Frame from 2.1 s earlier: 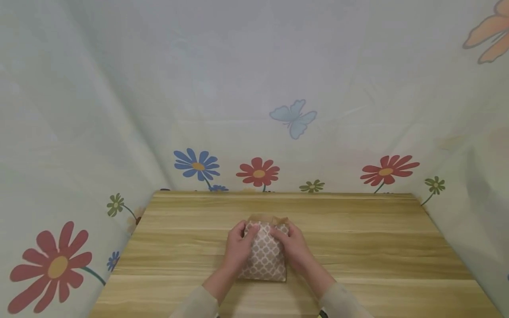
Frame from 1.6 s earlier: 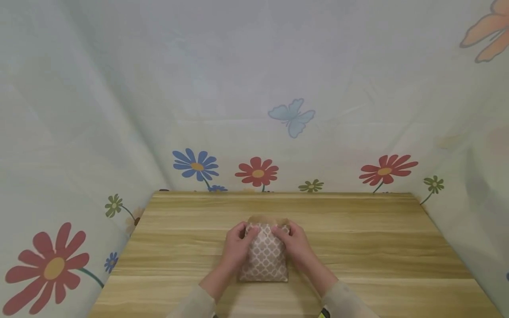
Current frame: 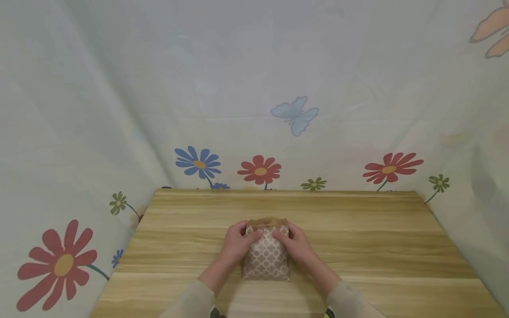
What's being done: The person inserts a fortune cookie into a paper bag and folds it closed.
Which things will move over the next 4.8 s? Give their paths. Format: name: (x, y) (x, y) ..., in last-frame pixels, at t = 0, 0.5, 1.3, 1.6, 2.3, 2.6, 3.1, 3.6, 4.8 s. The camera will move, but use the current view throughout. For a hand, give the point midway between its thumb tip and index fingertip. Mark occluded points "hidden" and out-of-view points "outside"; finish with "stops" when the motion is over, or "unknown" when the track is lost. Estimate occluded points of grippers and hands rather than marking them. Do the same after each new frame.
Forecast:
patterned paper bag: (266, 251) (263, 252) (264, 252) (266, 253) (268, 255) (268, 254) (268, 257) (270, 259) (273, 262)
left hand: (256, 226) (253, 225) (245, 227) (246, 228) (248, 226) (247, 226) (246, 229) (246, 231) (251, 232)
right hand: (268, 225) (271, 230) (275, 229) (277, 225) (280, 225) (280, 225) (279, 226) (280, 228) (273, 228)

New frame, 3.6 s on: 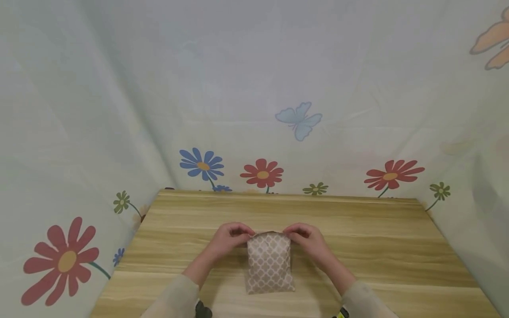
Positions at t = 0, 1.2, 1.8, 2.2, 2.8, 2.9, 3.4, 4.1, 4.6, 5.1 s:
left hand: (247, 233) (252, 234) (252, 235) (257, 237) (258, 236) (258, 236) (257, 238) (256, 239) stops
right hand: (281, 231) (274, 230) (268, 239) (267, 240) (264, 238) (265, 238) (266, 240) (271, 241) (274, 242) (279, 242)

